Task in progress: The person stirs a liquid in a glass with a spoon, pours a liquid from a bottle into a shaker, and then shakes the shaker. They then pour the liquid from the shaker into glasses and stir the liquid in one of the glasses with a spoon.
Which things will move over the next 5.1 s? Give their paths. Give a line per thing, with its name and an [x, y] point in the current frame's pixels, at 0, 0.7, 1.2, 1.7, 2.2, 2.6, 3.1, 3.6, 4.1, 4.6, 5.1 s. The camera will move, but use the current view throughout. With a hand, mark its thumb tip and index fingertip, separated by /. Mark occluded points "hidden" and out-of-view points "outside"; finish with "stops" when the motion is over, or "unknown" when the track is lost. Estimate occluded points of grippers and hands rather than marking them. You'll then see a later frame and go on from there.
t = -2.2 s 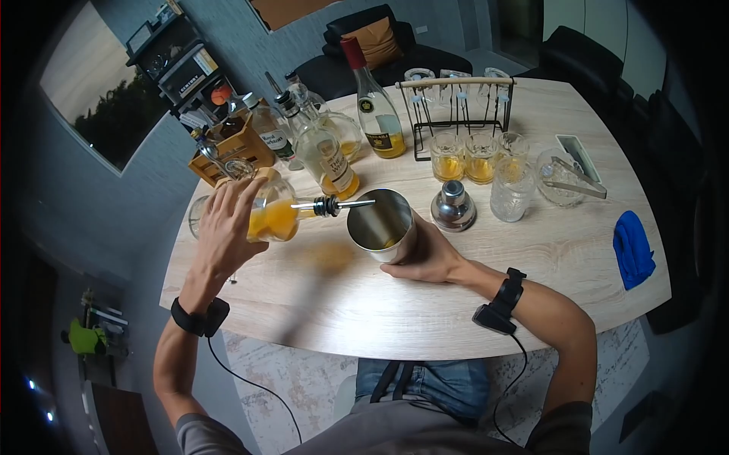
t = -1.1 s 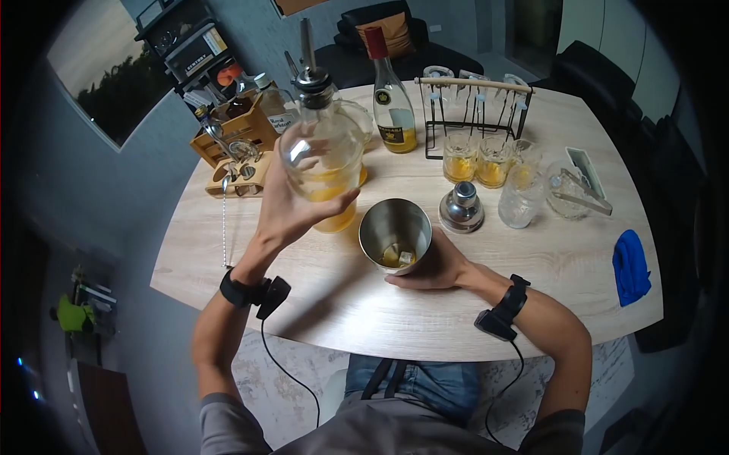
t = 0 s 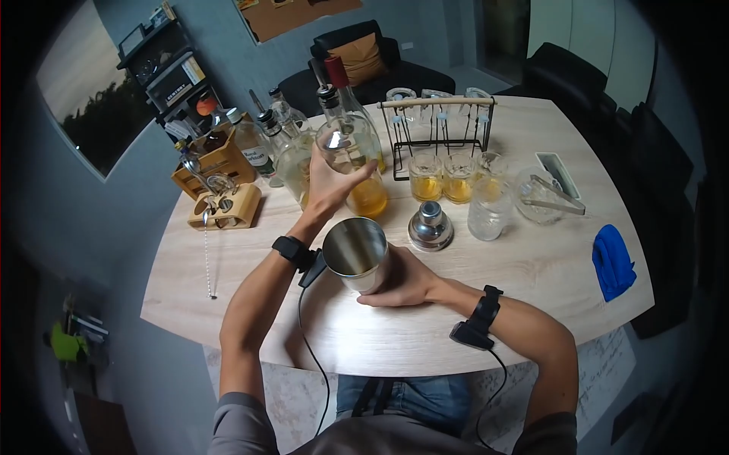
white-labelled whisky bottle with pour spout: [295, 163] [295, 163] [295, 163] [295, 163] [295, 163] [297, 168] [280, 196] [239, 206] [247, 223] stops
steel shaker cup: [358, 254] [358, 252] [358, 251] [364, 240] stops
left hand: [377, 167]/[339, 133] [375, 163]/[336, 133] [365, 170]/[321, 138] [282, 159]/[240, 144] [318, 165]/[271, 155] [323, 167]/[279, 156] [303, 186]/[268, 167] [257, 219]/[232, 178] [253, 236]/[251, 195] [251, 243]/[263, 202] [250, 245]/[269, 200]

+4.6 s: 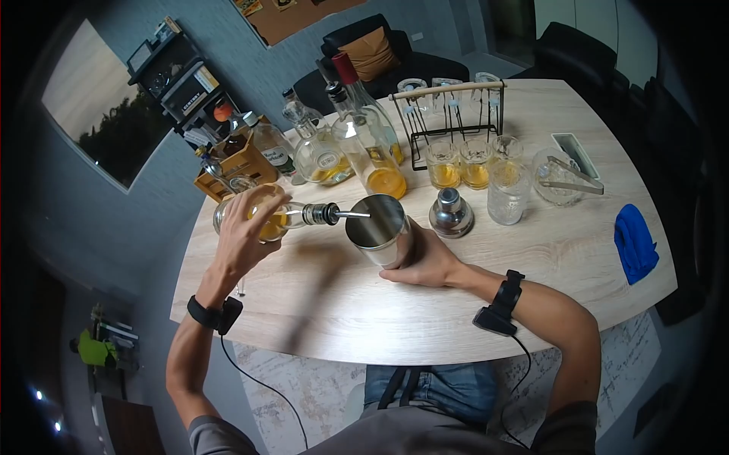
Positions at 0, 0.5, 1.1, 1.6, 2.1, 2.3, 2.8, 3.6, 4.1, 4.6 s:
white-labelled whisky bottle with pour spout: [265, 215] [264, 214] [259, 211] [256, 208] [256, 207] [256, 207] [255, 206] [268, 212] [287, 195] [309, 174]

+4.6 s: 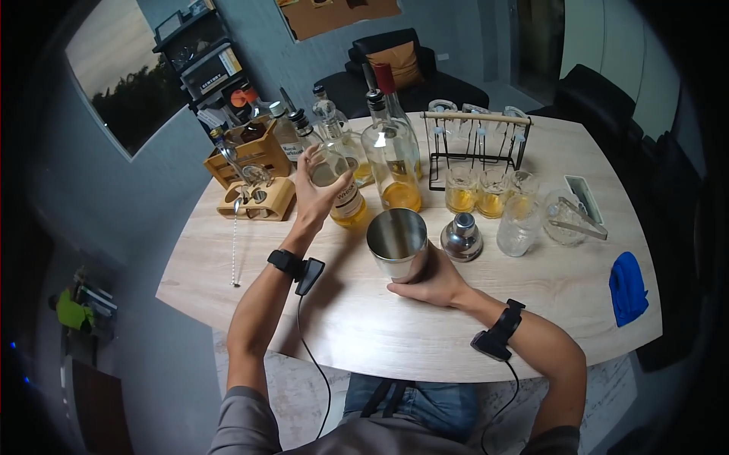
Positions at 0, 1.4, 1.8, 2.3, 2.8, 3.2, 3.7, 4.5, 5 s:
steel shaker cup: [399, 243] [397, 235] [394, 255] [379, 239] [382, 238] [383, 237] [385, 238] [380, 241] [380, 246]
domed steel shaker lid: [461, 238] [461, 238] [461, 238] [461, 238] [460, 242] [456, 247] [451, 236] [414, 212] [393, 214]
left hand: [351, 176]/[319, 146] [410, 281]/[405, 223] [397, 292]/[395, 231] [396, 279]/[390, 227] [396, 276]/[392, 228] [397, 277]/[392, 225] [397, 278]/[392, 222] [395, 277]/[392, 214] unknown
right hand: [393, 290]/[401, 240] [393, 292]/[404, 234] [395, 296]/[399, 232] [451, 218]/[443, 190] [458, 238]/[458, 217] [447, 270]/[444, 220] [439, 260]/[438, 218] [387, 248]/[392, 176] [370, 248]/[372, 167]

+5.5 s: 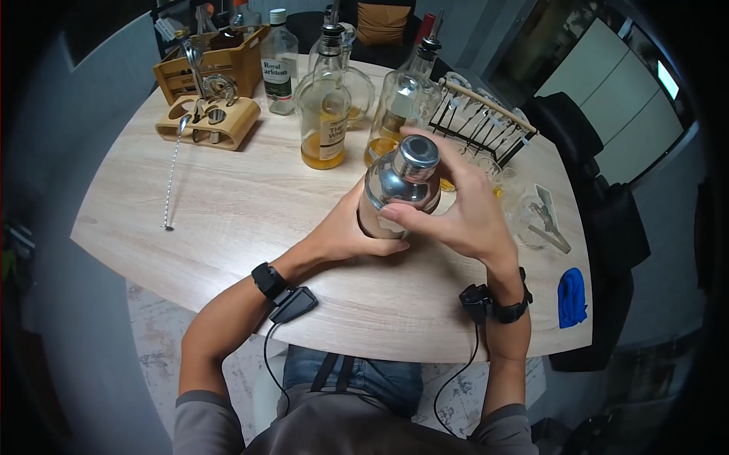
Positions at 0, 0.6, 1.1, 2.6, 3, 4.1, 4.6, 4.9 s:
steel shaker cup: [384, 216] [387, 215] [387, 226] [414, 228] [419, 232] [420, 230] [444, 220] [467, 168]
domed steel shaker lid: [406, 177] [412, 177] [415, 180] [449, 190] [454, 195] [461, 188] [491, 178] [474, 98]
left hand: [405, 251]/[402, 176] [407, 252]/[406, 183] [414, 254]/[412, 198] [432, 260]/[435, 197] [430, 267]/[445, 210] [427, 273]/[449, 215] [454, 273]/[468, 175] [490, 227]/[468, 137]
right hand: [391, 213]/[412, 131] [387, 216]/[403, 132] [387, 194]/[399, 163] [447, 151]/[432, 162] [433, 170]/[436, 185] [437, 235]/[432, 132] [454, 241]/[502, 105] [450, 249]/[518, 100]

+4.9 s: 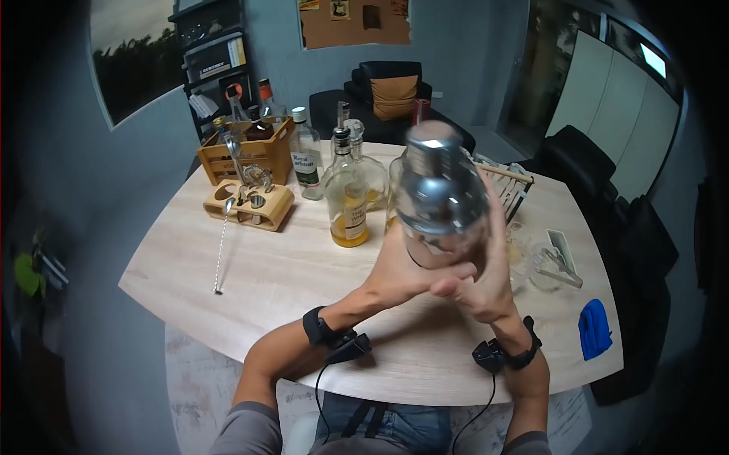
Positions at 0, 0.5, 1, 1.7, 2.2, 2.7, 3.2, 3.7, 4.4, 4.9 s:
steel shaker cup: [441, 237] [422, 255] [413, 272] [425, 260] [426, 277] [421, 286] [424, 277] [421, 287] [426, 284] [422, 279]
domed steel shaker lid: [439, 182] [381, 201] [373, 224] [376, 223] [363, 250] [357, 264] [368, 242] [360, 266] [368, 267] [374, 239]
left hand: [465, 278]/[448, 210] [409, 244]/[381, 177] [376, 252]/[373, 180] [386, 268]/[360, 171] [392, 285]/[370, 190] [388, 307]/[335, 192] [385, 278]/[364, 190] [399, 290]/[350, 195] [400, 303]/[362, 199] [406, 283]/[360, 190]
right hand: [423, 296]/[477, 172] [408, 300]/[428, 200] [408, 314]/[418, 224] [411, 305]/[426, 219] [414, 311]/[429, 229] [412, 317]/[416, 233] [420, 309]/[423, 231] [413, 321]/[417, 242] [410, 316]/[421, 246] [414, 315]/[419, 238]

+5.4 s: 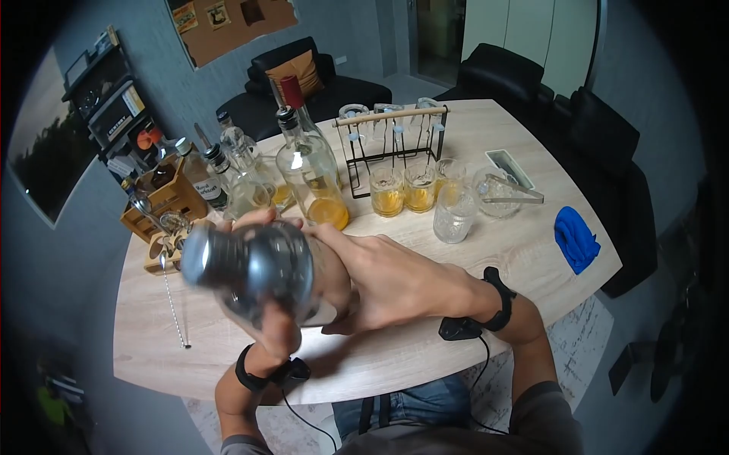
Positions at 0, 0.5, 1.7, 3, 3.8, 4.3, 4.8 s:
domed steel shaker lid: [251, 267] [273, 328] [261, 290] [263, 299] [280, 314] [271, 291] [270, 267]
left hand: [282, 313]/[220, 224] [331, 374]/[220, 258] [312, 352]/[234, 231] [328, 352]/[230, 239] [343, 370]/[247, 257] [333, 349]/[245, 234] [306, 324]/[238, 216]

